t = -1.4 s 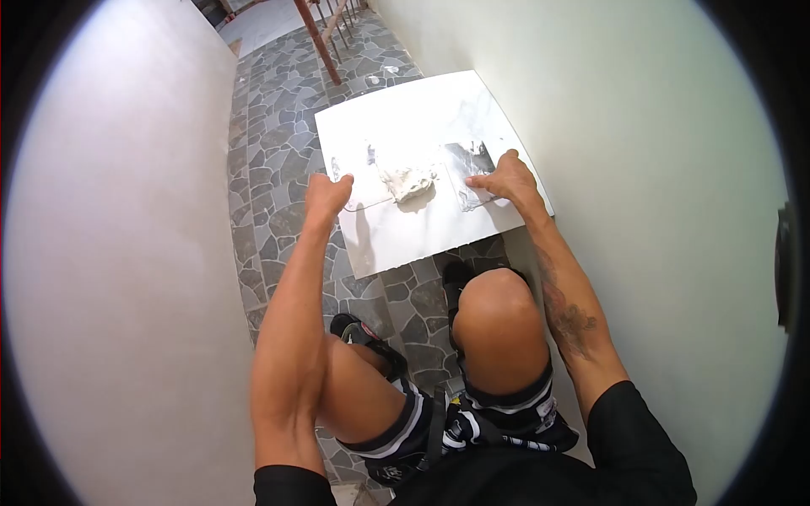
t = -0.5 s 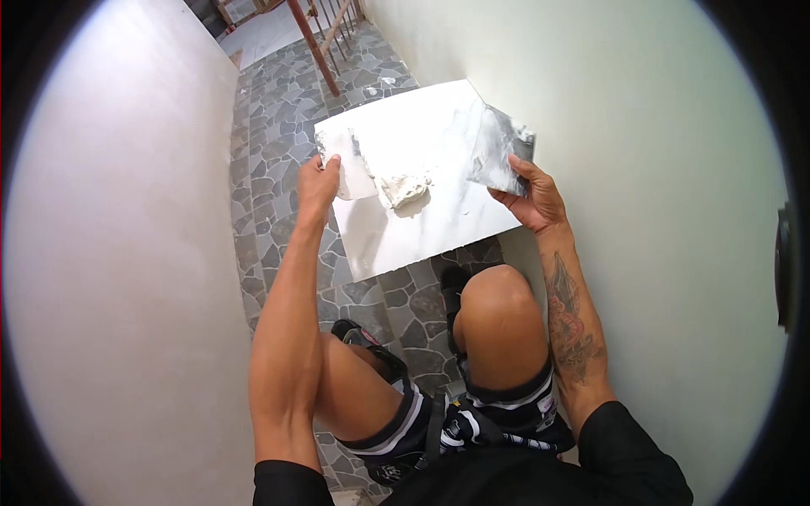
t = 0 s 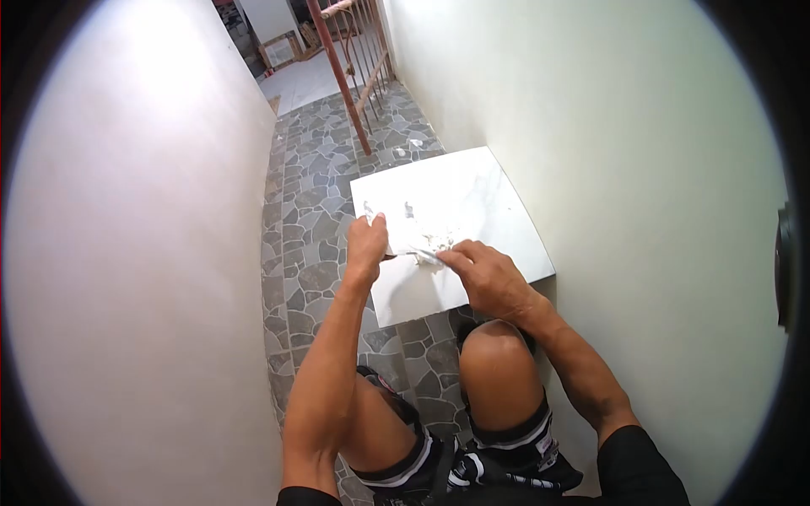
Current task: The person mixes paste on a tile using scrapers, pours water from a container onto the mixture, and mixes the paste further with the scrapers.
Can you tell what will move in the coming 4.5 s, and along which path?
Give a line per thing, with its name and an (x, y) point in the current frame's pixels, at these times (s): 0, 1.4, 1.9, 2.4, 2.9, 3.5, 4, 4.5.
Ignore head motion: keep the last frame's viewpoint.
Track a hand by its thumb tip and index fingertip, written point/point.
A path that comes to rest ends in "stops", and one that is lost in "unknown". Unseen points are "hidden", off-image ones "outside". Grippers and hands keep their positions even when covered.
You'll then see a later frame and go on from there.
paste-coated white scraper: (396, 228) (381, 246) (389, 250) (421, 241) (401, 231) (406, 232) (406, 230) (401, 240)
gray metal scraper: (428, 256) (444, 227) (470, 231) (457, 236) (469, 265) (429, 244) (463, 239) (441, 263)
left hand: (381, 216)/(389, 227) (368, 228)/(363, 226) (375, 235)/(377, 242) (411, 229)/(412, 233) (383, 224)/(386, 229) (397, 219)/(404, 222) (394, 218)/(397, 226) (393, 224)/(393, 230)
right hand: (464, 271)/(445, 258) (454, 230)/(456, 223) (472, 216)/(467, 224) (457, 221)/(454, 236) (470, 245)/(465, 250) (457, 255)/(434, 240) (493, 247)/(473, 234) (479, 272)/(460, 261)

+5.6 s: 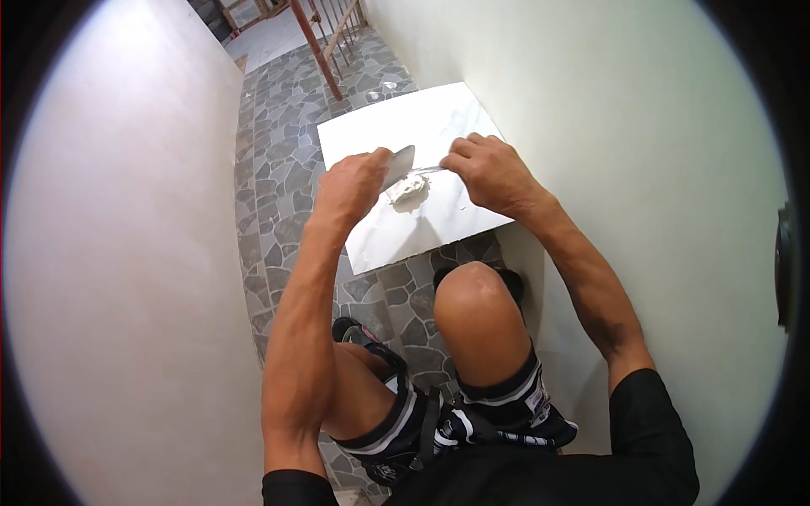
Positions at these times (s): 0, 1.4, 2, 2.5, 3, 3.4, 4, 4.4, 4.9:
paste-coated white scraper: (394, 168) (373, 189) (366, 186) (362, 185) (343, 204) (343, 213) (355, 221) (352, 219) (349, 219)
gray metal scraper: (430, 170) (439, 182) (425, 178) (476, 184) (493, 212) (508, 174) (478, 155) (457, 155) (428, 131)
left hand: (385, 171)/(386, 157) (357, 171)/(359, 180) (351, 175)/(352, 185) (349, 168)/(352, 176) (329, 189)/(334, 193) (327, 197)/(336, 201) (339, 203)/(350, 207) (337, 200)/(348, 206) (332, 203)/(345, 209)
right hand: (459, 168)/(453, 167) (448, 180)/(453, 180) (432, 182)/(438, 178) (480, 169)/(481, 172) (496, 199)/(502, 194) (514, 160)/(525, 159) (479, 137)/(484, 137) (452, 143)/(462, 140) (423, 123)/(425, 115)

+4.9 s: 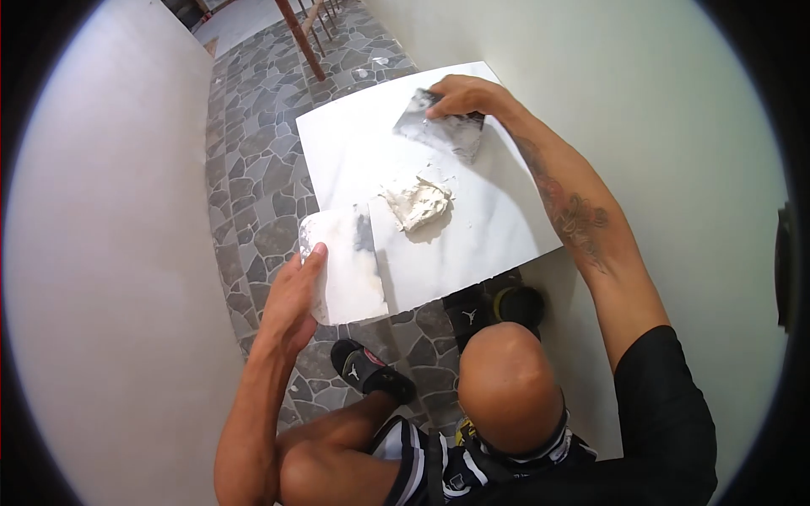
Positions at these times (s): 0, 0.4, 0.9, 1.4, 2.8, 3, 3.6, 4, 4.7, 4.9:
paste-coated white scraper: (344, 264) (339, 273) (343, 289) (335, 286) (237, 260) (238, 260) (238, 254) (236, 256) (226, 252) (226, 255)
gray metal scraper: (439, 126) (409, 135) (376, 155) (366, 156) (365, 292) (369, 295) (349, 301) (351, 288) (307, 262) (380, 249)
left hand: (320, 246)/(338, 246) (313, 259)/(336, 260) (318, 280)/(339, 273) (307, 279)/(331, 266) (204, 268)/(226, 242) (203, 268)/(224, 242) (203, 260)/(222, 236) (204, 262)/(224, 239) (190, 259)/(208, 235) (191, 261)/(210, 235)
right hand: (433, 117)/(434, 106) (392, 137)/(389, 130) (362, 156)/(352, 151) (350, 156)/(341, 147) (350, 271)/(342, 272) (362, 278)/(355, 276) (350, 285)/(340, 283) (344, 276)/(336, 271) (346, 293)/(338, 289) (366, 246)/(364, 239)

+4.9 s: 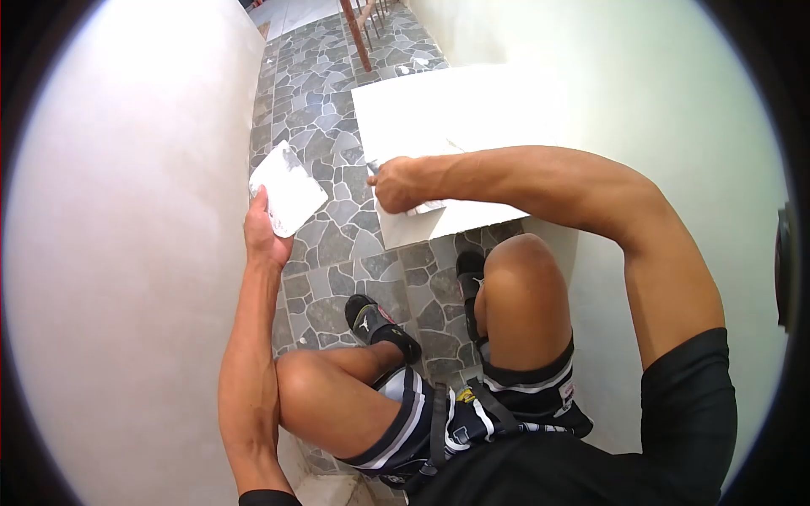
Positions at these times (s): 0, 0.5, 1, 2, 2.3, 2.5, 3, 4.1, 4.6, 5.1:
paste-coated white scraper: (289, 188) (310, 191) (334, 194) (391, 160) (395, 164) (387, 147) (390, 149) (431, 115) (422, 100) (421, 130)
gray metal scraper: (418, 205) (465, 115) (516, 118) (426, 146) (436, 146) (459, 151) (442, 159) (455, 136) (456, 144) (513, 98)
left hand: (259, 186)/(278, 173) (283, 178)/(303, 173) (312, 173)/(329, 174) (382, 131)/(398, 138) (379, 136)/(392, 145) (369, 123)/(381, 131) (369, 124)/(374, 128) (425, 129)/(411, 110) (427, 118)/(408, 100) (418, 135)/(429, 124)
right hand: (406, 200)/(405, 196) (490, 105)/(481, 100) (523, 104)/(521, 103) (463, 170)/(428, 141) (473, 169)/(441, 144) (487, 165)/(458, 141) (480, 174)/(457, 152) (449, 115)/(450, 125) (464, 126)/(461, 132) (540, 108)/(527, 98)

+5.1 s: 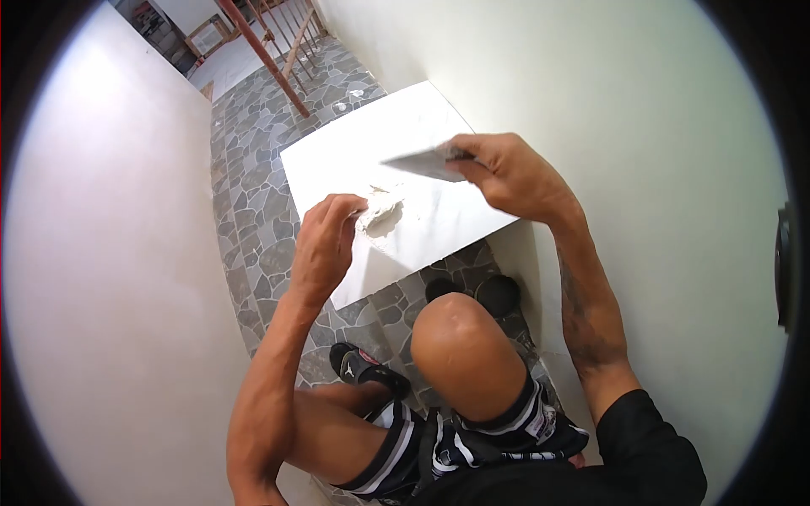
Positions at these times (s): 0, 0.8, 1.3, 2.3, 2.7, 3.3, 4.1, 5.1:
paste-coated white scraper: (354, 213) (351, 242) (335, 197) (347, 225) (348, 226) (353, 214) (349, 243) (343, 227)
gray metal scraper: (430, 162) (388, 212) (392, 202) (418, 204) (398, 223) (411, 221) (408, 201) (431, 225)
left hand: (353, 217)/(359, 207) (340, 241)/(345, 240) (324, 214)/(313, 192) (335, 210)/(327, 191) (326, 208)/(330, 209) (335, 196)/(343, 208) (331, 225)/(341, 231) (328, 208)/(335, 216)
right hand: (457, 167)/(445, 157) (417, 200)/(403, 201) (419, 189)/(401, 191) (434, 205)/(440, 201) (417, 238)/(415, 224) (428, 208)/(425, 196) (421, 184)/(423, 179) (430, 202)/(422, 199)

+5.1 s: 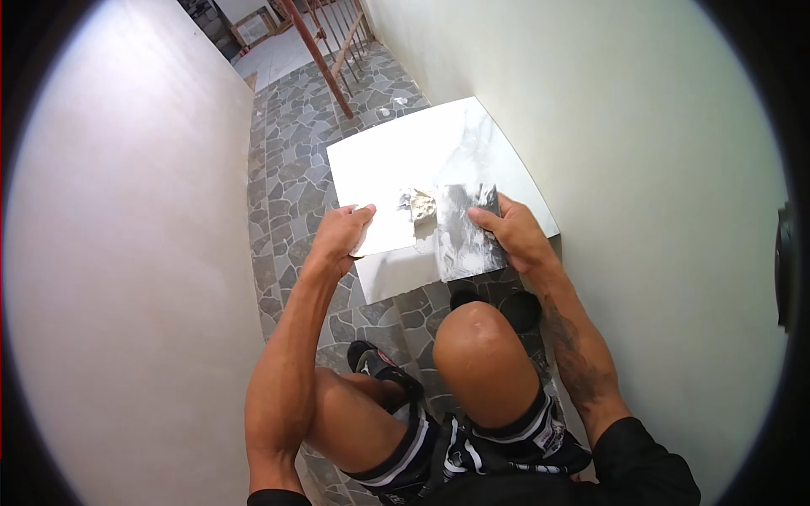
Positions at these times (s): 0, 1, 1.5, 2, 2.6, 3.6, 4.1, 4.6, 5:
paste-coated white scraper: (386, 224) (366, 231) (388, 236) (388, 228) (395, 225) (364, 263) stops
gray metal scraper: (470, 231) (455, 210) (455, 206) (472, 230) (436, 219) (428, 229) (420, 227) (418, 222) (408, 224)
left hand: (375, 203)/(379, 212) (355, 209)/(339, 202) (380, 214)/(363, 195) (388, 216)/(374, 193) (388, 229)/(389, 223) (339, 241)/(360, 244) stops
right hand: (472, 210)/(464, 207) (452, 198)/(453, 194) (451, 190)/(450, 202) (468, 210)/(464, 218) (469, 222)/(462, 216) (445, 233)/(446, 232) (439, 231)/(439, 229) (435, 230)/(440, 231) (427, 231)/(432, 232)

